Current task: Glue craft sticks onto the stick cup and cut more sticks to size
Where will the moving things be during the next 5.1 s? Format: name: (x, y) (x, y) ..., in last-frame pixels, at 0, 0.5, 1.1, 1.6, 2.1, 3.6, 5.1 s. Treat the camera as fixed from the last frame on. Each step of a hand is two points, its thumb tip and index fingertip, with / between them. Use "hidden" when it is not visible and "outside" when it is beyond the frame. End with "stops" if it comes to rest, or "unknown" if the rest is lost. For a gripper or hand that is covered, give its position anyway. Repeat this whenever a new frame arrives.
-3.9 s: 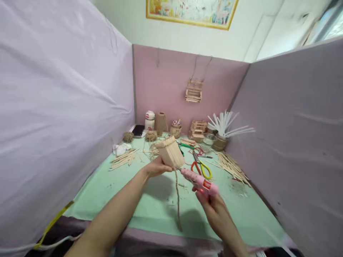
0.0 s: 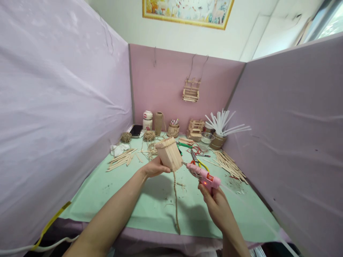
pink hot glue gun: hidden (227, 183) (229, 190) stops
braided jute rope: (176, 200) (173, 195) (182, 184) (180, 160) (180, 160) (180, 164) (180, 163)
left hand: (171, 172)/(178, 155) (171, 161)/(175, 152) (174, 160)/(172, 149) (174, 160)/(173, 148) (174, 161)/(177, 151) (172, 159)/(178, 155) (174, 160)/(171, 149)

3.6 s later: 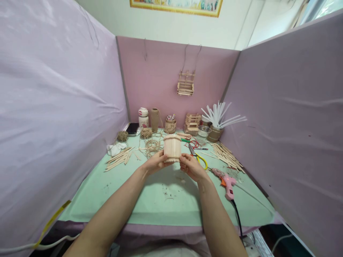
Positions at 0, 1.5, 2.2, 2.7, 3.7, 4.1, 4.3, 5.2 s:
craft stick cup: (172, 148) (169, 145) (168, 145) (166, 143) (164, 141) (165, 142) stops
pink hot glue gun: (227, 181) (227, 181) (227, 181) (227, 181) (228, 171) (216, 171) (211, 172) (194, 174)
braided jute rope: (177, 159) (177, 158) (175, 164) (179, 171) (185, 175) (185, 177) (185, 178) (171, 185)
left hand: (169, 155)/(175, 150) (171, 156)/(168, 145) (172, 158)/(166, 142) stops
right hand: (179, 156)/(180, 157) (178, 159)/(180, 160) (177, 169)/(174, 167) (189, 174)/(186, 171) (223, 177)/(226, 177) (206, 175)/(204, 177) (200, 177)/(198, 175) (189, 181)/(187, 169)

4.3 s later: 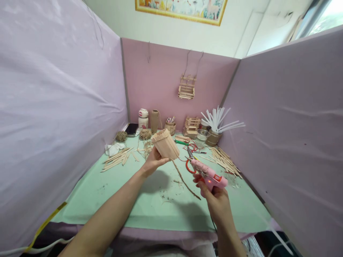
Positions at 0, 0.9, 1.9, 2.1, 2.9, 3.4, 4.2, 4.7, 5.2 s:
pink hot glue gun: (210, 176) (193, 177) (193, 177) (193, 178) (195, 177) (197, 177) (199, 176) (208, 172) (223, 177)
braided jute rope: (184, 181) (169, 188) (180, 187) (179, 189) (179, 188) (180, 187) (180, 187) (179, 190) (180, 186)
right hand: (199, 180)/(197, 178) (187, 184)/(185, 173) (189, 183)/(187, 174) (189, 183)/(187, 173) (190, 182)/(189, 173) (192, 182)/(190, 170) (194, 181)/(193, 172) (201, 174)/(198, 176) (217, 177)/(220, 185)

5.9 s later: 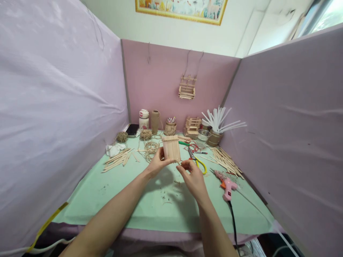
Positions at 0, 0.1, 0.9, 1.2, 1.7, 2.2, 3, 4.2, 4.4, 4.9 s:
craft stick cup: (171, 148) (171, 148) (172, 150) (173, 150) (176, 152) (177, 154) (175, 156) (172, 154) stops
left hand: (174, 159)/(169, 147) (174, 159)/(169, 147) (173, 160)/(170, 148) (173, 161)/(171, 148) (171, 157)/(175, 155) (170, 155)/(175, 157) (173, 160)/(176, 156) (174, 162)/(174, 155) stops
right hand: (179, 165)/(181, 166) (178, 163)/(179, 166) (184, 158)/(184, 161) (183, 158)/(184, 162) (184, 160)/(186, 164) (185, 160)/(186, 164) (184, 161)/(183, 162) (179, 161)/(180, 164) stops

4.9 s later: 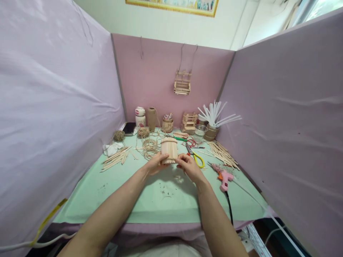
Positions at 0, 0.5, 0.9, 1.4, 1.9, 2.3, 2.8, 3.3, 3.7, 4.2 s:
craft stick cup: (169, 150) (169, 150) (170, 150) (168, 145) (165, 142) (161, 139) (164, 142) (164, 143) (166, 146) (168, 147)
pink hot glue gun: (224, 176) (224, 176) (224, 176) (224, 176) (224, 176) (224, 176) (225, 175) (217, 163) (201, 170) (193, 176)
braided jute rope: (174, 160) (174, 160) (174, 160) (178, 161) (165, 163) (150, 168) (147, 166) (149, 166) (149, 172) (153, 181)
left hand: (170, 154)/(171, 151) (172, 159)/(173, 151) (173, 160)/(172, 151) (171, 157)/(168, 144) (169, 155)/(163, 141) (162, 150)/(163, 141) (163, 152)/(167, 143) (164, 154)/(168, 144) (164, 159)/(171, 148) (165, 162)/(172, 148)
right hand: (175, 158)/(179, 163) (176, 158)/(179, 162) (175, 158)/(178, 161) (180, 164)/(180, 167) (162, 174)/(157, 173) (185, 189)/(183, 174) (222, 179)/(226, 183) (210, 170)/(211, 174) (193, 176)/(189, 177) (188, 183)/(184, 181)

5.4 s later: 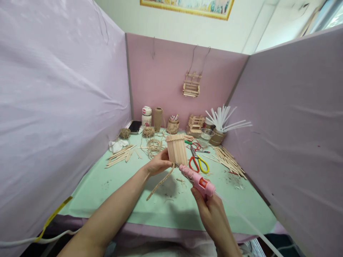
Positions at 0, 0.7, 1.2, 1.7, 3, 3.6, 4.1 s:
pink hot glue gun: (198, 181) (200, 181) (202, 181) (204, 180) (209, 179) (224, 174) (229, 181)
braided jute rope: (160, 183) (160, 183) (159, 183) (159, 183) (159, 183) (154, 176) (158, 171)
left hand: (173, 165)/(180, 149) (173, 165)/(178, 149) (172, 164)/(179, 149) (173, 164)/(179, 148) (173, 163)/(179, 148) (169, 158)/(175, 149) (171, 154)/(174, 147)
right hand: (193, 187)/(189, 174) (195, 187)/(190, 174) (197, 187)/(193, 174) (199, 187)/(195, 172) (202, 185)/(200, 171) (220, 170)/(214, 180) (226, 179)/(230, 187)

